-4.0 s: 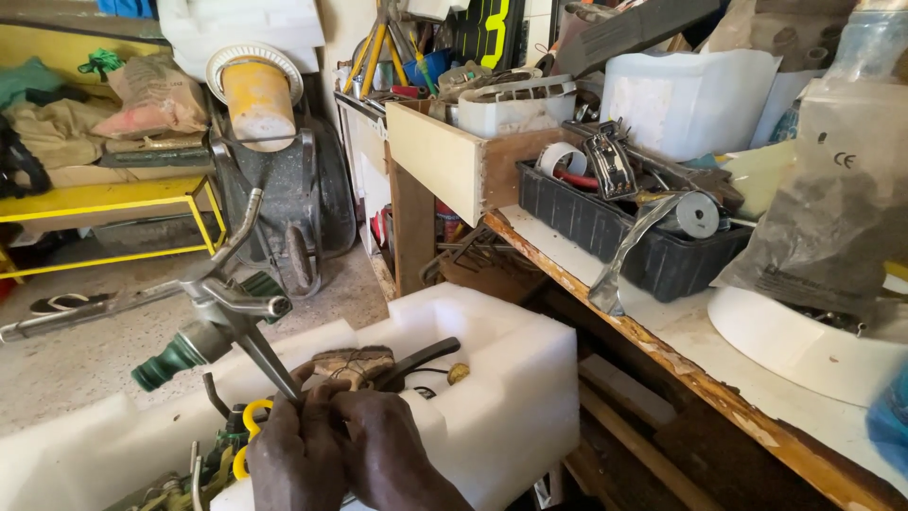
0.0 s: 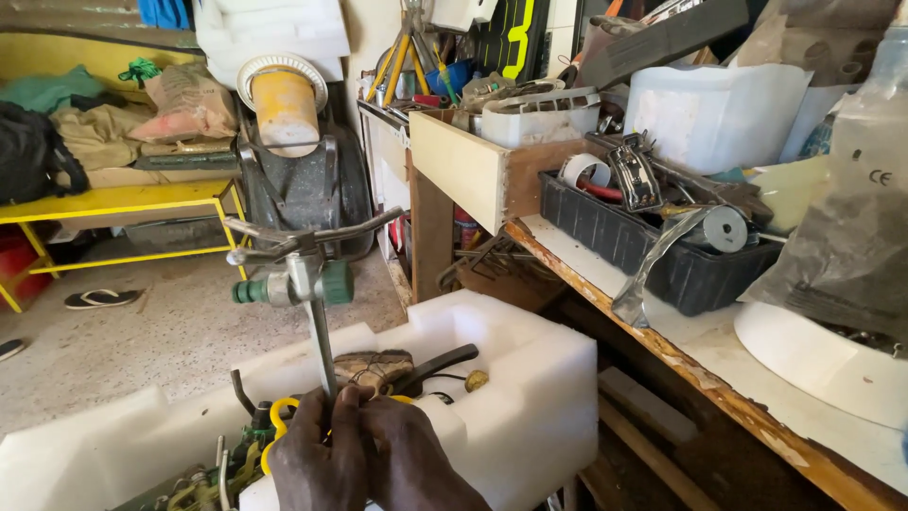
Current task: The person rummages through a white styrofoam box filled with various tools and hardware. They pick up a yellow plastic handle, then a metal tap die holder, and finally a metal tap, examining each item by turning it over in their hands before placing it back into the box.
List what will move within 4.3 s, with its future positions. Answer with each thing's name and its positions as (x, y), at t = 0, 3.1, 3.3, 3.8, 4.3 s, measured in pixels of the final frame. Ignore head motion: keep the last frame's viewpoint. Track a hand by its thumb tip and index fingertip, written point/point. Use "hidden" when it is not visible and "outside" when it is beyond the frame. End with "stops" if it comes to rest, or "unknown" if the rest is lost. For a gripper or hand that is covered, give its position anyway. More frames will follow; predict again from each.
three-arm spike sprinkler with green connectors: (304, 284) (268, 305) (268, 305) (272, 307) (261, 303)
left hand: (349, 398)/(356, 396) (341, 395)/(361, 404) (343, 396)/(365, 407) (346, 395)/(366, 414) (337, 399)/(353, 418)

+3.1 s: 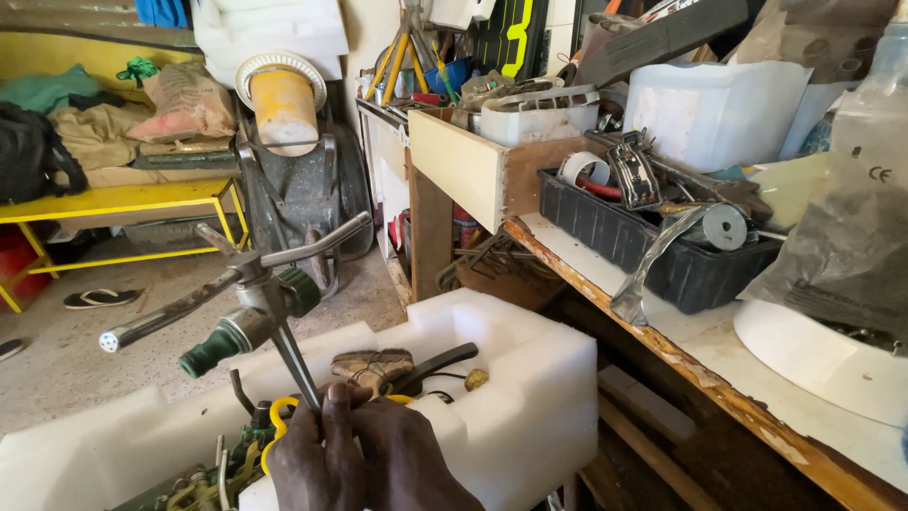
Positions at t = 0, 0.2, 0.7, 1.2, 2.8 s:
three-arm spike sprinkler with green connectors: (264, 304) (264, 303) (269, 305) (257, 302) outside
left hand: (338, 394)/(358, 403) (340, 395)/(362, 405) (343, 394)/(363, 413) (334, 397)/(351, 417) (33, 453)/(15, 481)
right hand: (328, 437)/(339, 453) (341, 449)/(349, 460) (381, 459)/(400, 495) (367, 488)/(390, 490) outside

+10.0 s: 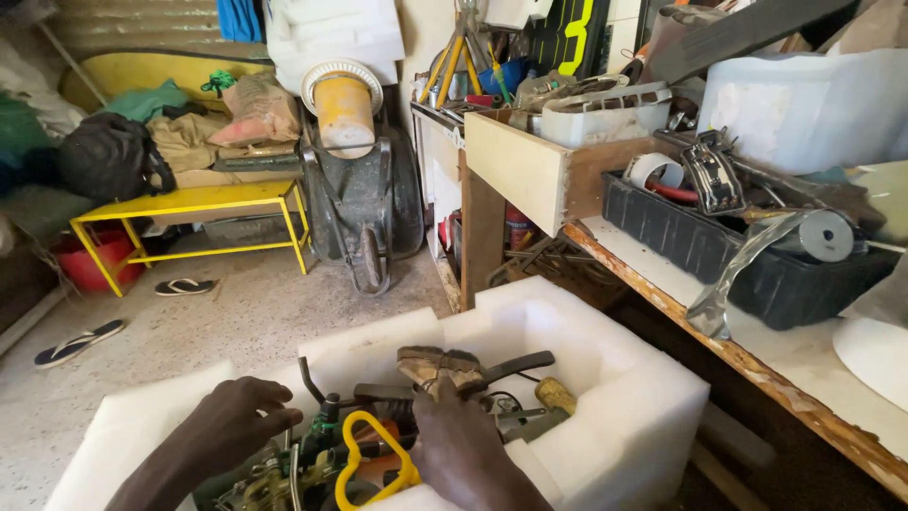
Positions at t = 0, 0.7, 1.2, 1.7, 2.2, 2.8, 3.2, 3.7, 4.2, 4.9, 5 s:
olive-yellow impact sprinkler: (270, 485) hidden hidden hidden (244, 428) (288, 427) (405, 409) (432, 420) (417, 411) (361, 364) (365, 370)
left hand: (295, 415)/(286, 407) (317, 463)/(301, 473) (283, 483)/(275, 501) (247, 496)/(252, 495) (208, 412)/(223, 387) (256, 386)/(270, 363) (376, 381)/(377, 358) (408, 423)/(400, 388) (403, 424)/(403, 424) (335, 361)/(337, 355) (340, 370)/(337, 358)
right hand: (424, 450)/(432, 411) (455, 481)/(462, 467) (460, 480)/(459, 456) (460, 476)/(466, 464) (453, 485)/(463, 478) (456, 481)/(461, 474) (465, 489)/(461, 440) (464, 488)/(458, 443) (458, 484)/(451, 460) (461, 492)/(455, 473) (462, 491)/(455, 475)

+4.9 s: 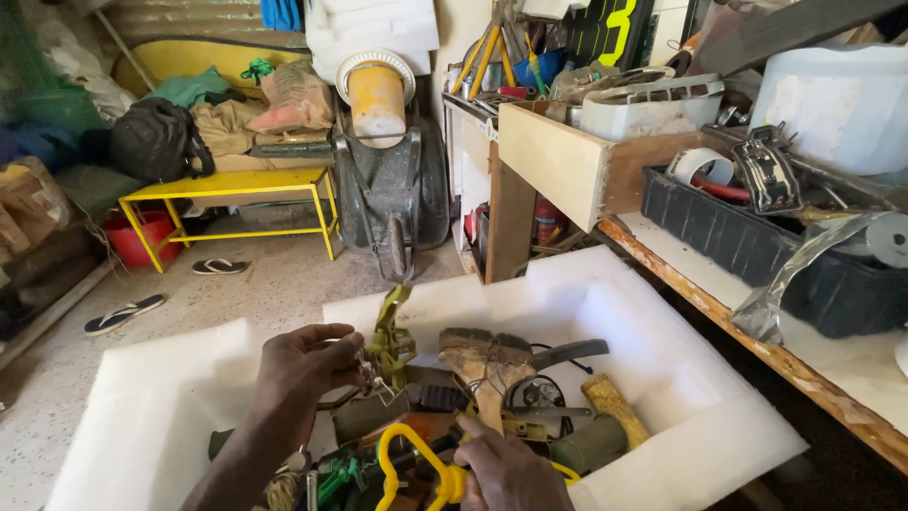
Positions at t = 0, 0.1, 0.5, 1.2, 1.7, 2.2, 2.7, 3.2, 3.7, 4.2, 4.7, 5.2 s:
white foam box of tools: (436, 406) (436, 405) (433, 402) (433, 401) (427, 401) (426, 399) (431, 403) (417, 419) (410, 430) stops
olive-yellow impact sprinkler: (386, 348) (390, 354) (380, 378) (370, 381) stops
three-arm metal sprinkler rotor: hidden hidden hidden hidden (272, 499) (324, 443) (329, 437) (356, 381) (378, 347) (437, 337) (424, 335) (368, 329)
left hand: (356, 344)/(358, 339) (361, 354)/(358, 341) (369, 410)/(368, 385) (303, 494)/(321, 487) (274, 474)/(284, 464) (279, 420)/(274, 396) (295, 435)/(310, 425) (318, 354)/(316, 333) (336, 299)/(342, 299) (394, 309)/(411, 320) (404, 334)/(419, 336) (348, 332)/(364, 325)
right hand: (476, 483)/(470, 465) (476, 482)/(470, 466) (468, 489)/(473, 486) (472, 490)/(476, 484) (475, 486)/(476, 485) (471, 489)/(474, 487) (470, 474)/(469, 468) (444, 417)/(443, 430) (391, 413)/(415, 352) (432, 362)/(429, 348) (432, 375)/(424, 351) (441, 361)/(429, 358)

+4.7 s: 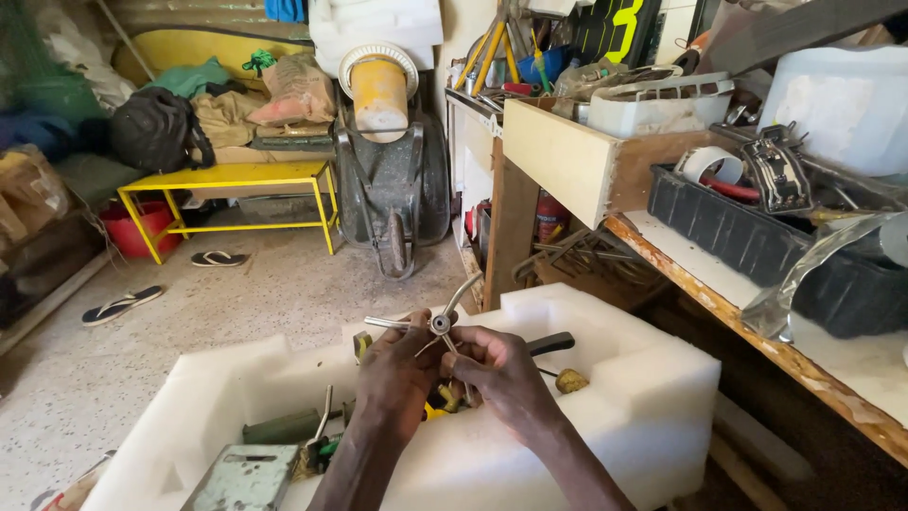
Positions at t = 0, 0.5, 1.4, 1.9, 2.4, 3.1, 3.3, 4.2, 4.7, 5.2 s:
yellow plastic loop handle: (433, 412) (433, 412) (392, 389) (428, 400) stops
three-arm metal sprinkler rotor: (440, 325) (385, 318) (305, 324) (255, 321) (406, 313) (417, 337) stops
gray metal plate with holes: (245, 478) (245, 478) (245, 478) (387, 363) (488, 282) (465, 315) (466, 318) (481, 310) (494, 312) (496, 310)
left hand: (419, 324)/(432, 326) (364, 321)/(379, 315) (270, 323)/(282, 315) (213, 312)/(234, 306) (390, 312)/(403, 302) (402, 323)/(417, 323) (402, 323)/(416, 324) (410, 323)/(422, 328) (408, 328)/(420, 334) (409, 328)/(418, 335)
right hand: (446, 364)/(438, 341) (455, 351)/(442, 348) (366, 378)/(366, 366) (294, 456)/(314, 438) (486, 285)/(479, 289) (451, 326)/(447, 326) (450, 330)/(446, 329) (454, 323)/(451, 323) (457, 328)/(459, 332) (462, 327)/(459, 326)

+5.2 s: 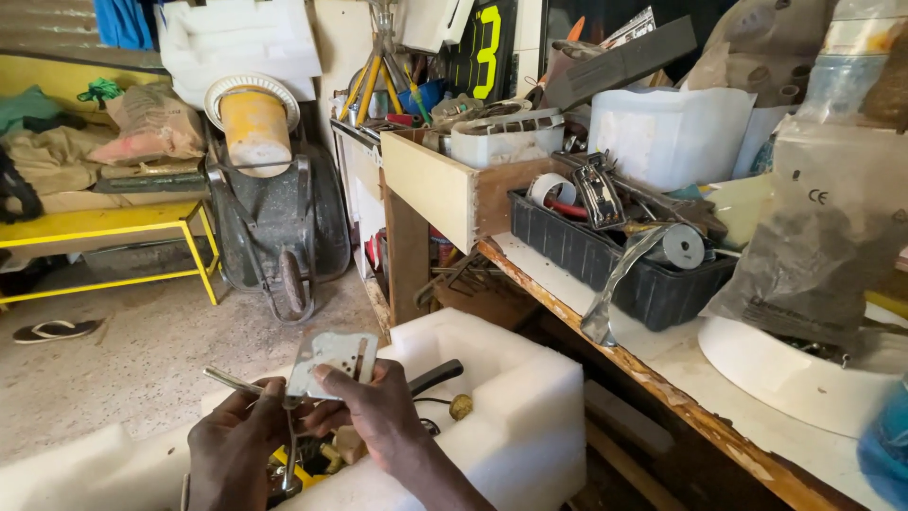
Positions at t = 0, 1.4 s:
gray metal plate with holes: (332, 365) (316, 375)

